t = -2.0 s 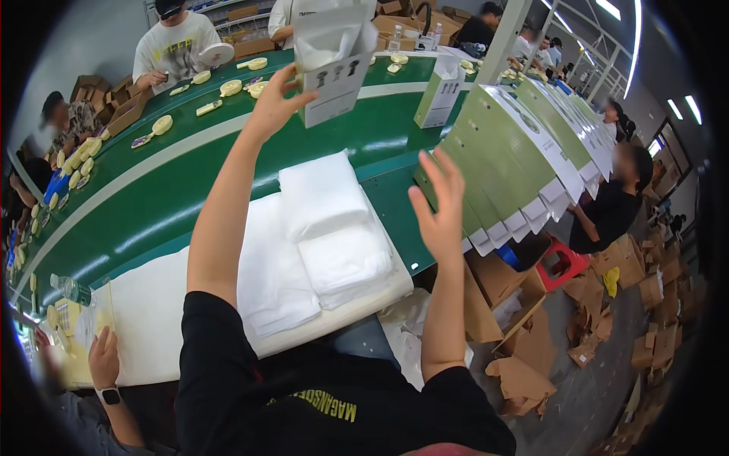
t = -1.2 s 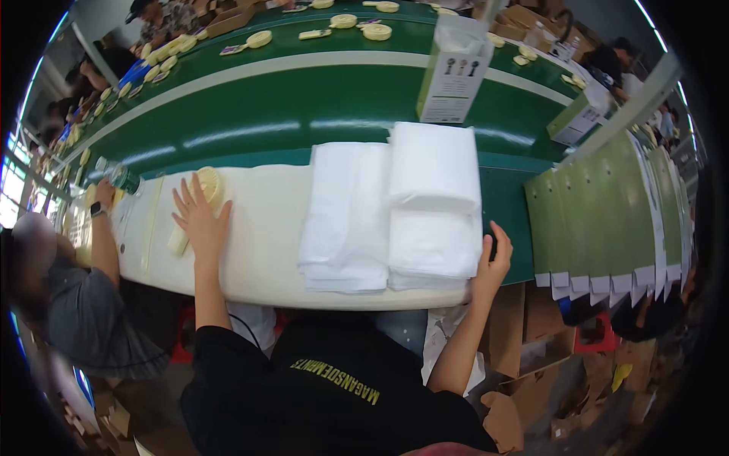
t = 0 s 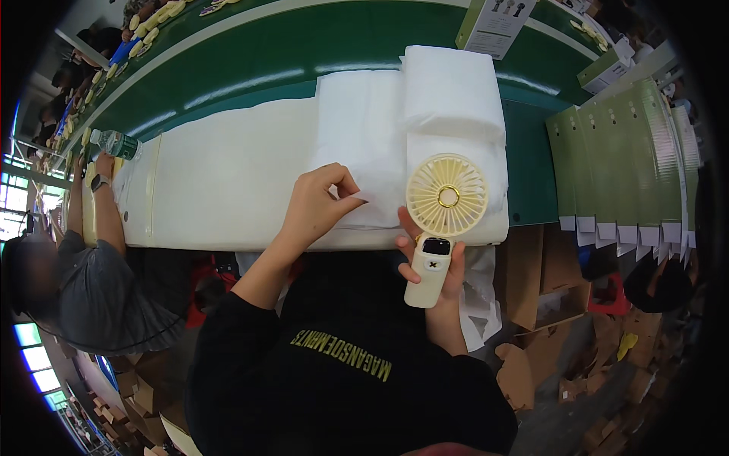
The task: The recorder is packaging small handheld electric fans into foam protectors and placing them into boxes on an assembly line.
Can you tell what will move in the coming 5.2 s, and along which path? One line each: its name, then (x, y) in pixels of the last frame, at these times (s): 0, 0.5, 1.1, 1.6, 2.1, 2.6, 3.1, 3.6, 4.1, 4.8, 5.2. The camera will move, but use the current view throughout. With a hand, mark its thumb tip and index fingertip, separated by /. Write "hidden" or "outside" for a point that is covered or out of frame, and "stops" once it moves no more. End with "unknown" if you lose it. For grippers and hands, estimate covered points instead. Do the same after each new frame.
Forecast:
green and white fan box: hidden hidden hidden (654, 165) (678, 170) outside outside stops
cream handheld fan: (441, 223) (378, 195) (389, 133) (557, 258) (602, 320) hidden hidden hidden hidden hidden hidden
white foam sleeve: (360, 148) (362, 147) (402, 125) (548, 263) (603, 321) hidden hidden hidden hidden hidden hidden
left hand: (358, 195)/(358, 189) (344, 165)/(339, 159) (382, 221)/(347, 169) (523, 338)/(542, 308) (641, 170)/(680, 175) outside (414, 13)/outside (313, 120)/(312, 100) (348, 162)/(355, 142) (355, 182)/(358, 160) (351, 160)/(352, 151)
right hand: (464, 235)/(427, 207) (389, 223)/(404, 173) (424, 215)/(428, 186) (529, 252)/(570, 248) (642, 347)/(652, 317) (567, 125)/(596, 96) (500, 165)/(501, 152) (514, 170)/(508, 158) (523, 169)/(516, 158) stops

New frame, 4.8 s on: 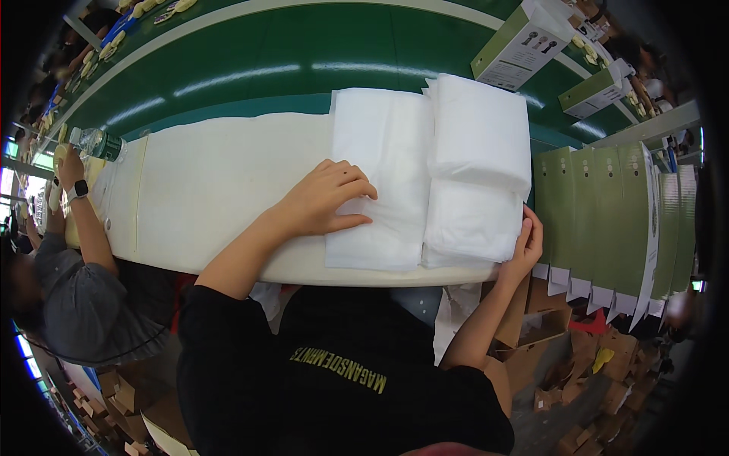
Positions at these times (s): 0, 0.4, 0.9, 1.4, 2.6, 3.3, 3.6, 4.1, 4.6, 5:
green and white fan box: hidden hidden hidden hidden (612, 215) (612, 215) (612, 215) (612, 215) (627, 226) (657, 218)
cream handheld fan: hidden hidden (146, 197) (151, 190) (405, 273) (395, 265) (457, 231) (522, 298) (542, 350) (644, 304)
white foam sleeve: (379, 179) (378, 176) (371, 176) (371, 176) (368, 157) (374, 157) (414, 174) (481, 282) (511, 326) (643, 320)
left hand: (361, 222)/(367, 200) (359, 198)/(362, 189) (346, 209)/(353, 191) (156, 225)/(134, 218) (378, 235)/(379, 238) (362, 202)/(355, 178) (414, 290)/(426, 280) (432, 321)/(441, 316) (611, 254)/(640, 274) (583, 201)/(652, 165)
right hand: (528, 219)/(523, 207) (528, 217)/(522, 206) (523, 214)/(516, 204) (530, 217)/(524, 204) (426, 291)/(394, 244) (391, 297)/(409, 243) (425, 255)/(459, 222) (482, 307)/(521, 314) (523, 338)/(576, 322) unknown

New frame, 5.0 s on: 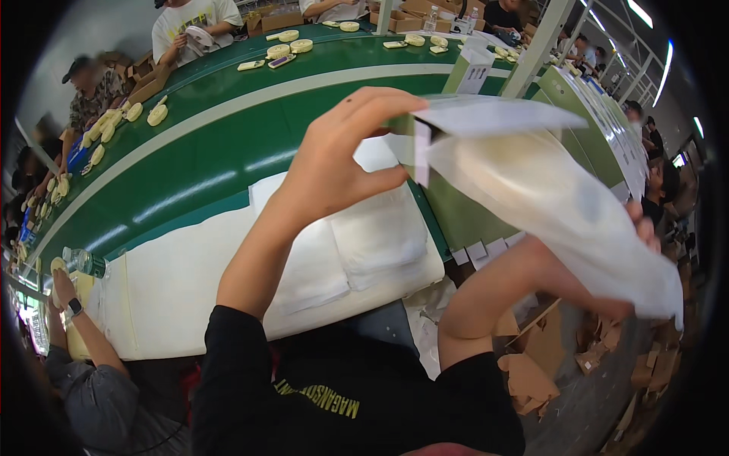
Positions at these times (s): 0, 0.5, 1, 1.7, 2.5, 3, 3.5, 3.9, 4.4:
green and white fan box: (467, 131) (306, 99) (293, 106) stops
cream handheld fan: hidden hidden hidden hidden hidden hidden hidden (136, 300) (157, 282)
white foam sleeve: (298, 260) (298, 260) (298, 260) (298, 260) (298, 260) (290, 246) (293, 241) (293, 248) (291, 247)
left hand: (403, 169)/(424, 105) (298, 104)/(288, 81) (254, 167)/(251, 149) (278, 289)/(271, 271) (275, 283)/(289, 267) (283, 282)/(286, 273) (282, 264)/(284, 259) (280, 281)/(288, 266) (159, 307)/(139, 296)
right hand: (640, 277)/(651, 231) (392, 226)/(398, 201) (397, 245)/(400, 224) (407, 244)/(408, 222) (410, 243)/(412, 224) (411, 243)/(413, 224) (418, 243)/(416, 230) (395, 237)/(387, 225) (395, 234)/(385, 222)

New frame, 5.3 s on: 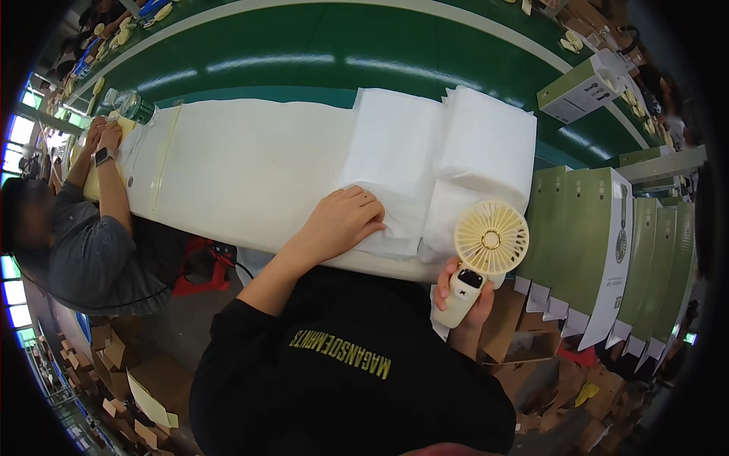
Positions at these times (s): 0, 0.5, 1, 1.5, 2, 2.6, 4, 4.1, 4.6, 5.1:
green and white fan box: (598, 249) (598, 249) (598, 249) (598, 249) (598, 249) (598, 249) (624, 189) (625, 196) (519, 70) (499, 20)
cream handheld fan: (482, 258) (405, 244) (420, 227) (383, 219) (453, 245) (489, 261) (562, 382) (594, 296) (615, 117) hidden
white foam sleeve: (391, 171) (393, 171) (405, 178) (388, 196) (428, 220) (483, 261) (567, 378) (599, 306) (531, 70) hidden
left hand: (382, 224)/(376, 218) (370, 196)/(374, 203) (409, 289)/(399, 246) (372, 279)/(363, 236) (397, 254)/(398, 240) (391, 238)/(404, 219) (545, 172)/(608, 171) (503, 161)/(566, 137) (413, 84)/(422, 41) (436, 27)/(428, 1)
right hand: (492, 285)/(462, 249) (405, 279)/(407, 233) (419, 253)/(434, 217) (400, 287)/(397, 278) (447, 253)/(464, 221) (557, 258)/(546, 222) (641, 390)/(644, 383) (651, 374)/(667, 346) (614, 110)/(627, 105) (515, 195)/(536, 172)

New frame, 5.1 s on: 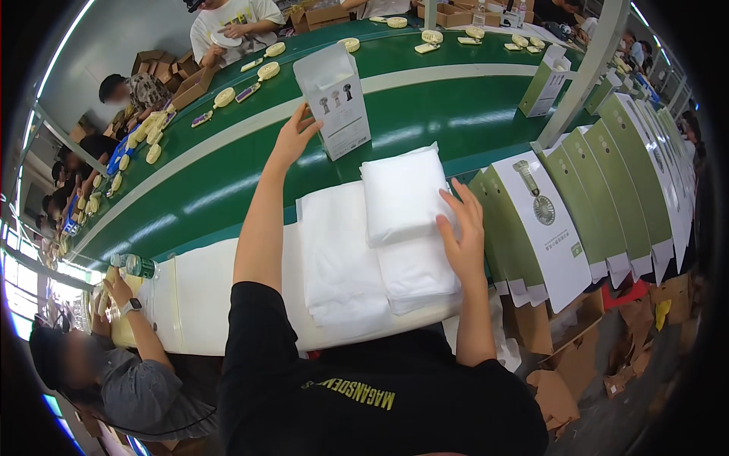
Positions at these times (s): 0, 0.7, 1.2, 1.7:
green and white fan box: (335, 103) (350, 114) stops
left hand: (322, 121)/(309, 101) (277, 236)/(279, 230) (293, 247)/(293, 242) (195, 310)/(176, 301)
right hand: (437, 221)/(443, 191) (462, 240)/(460, 224) (472, 236)/(467, 225) (476, 235)/(470, 224)

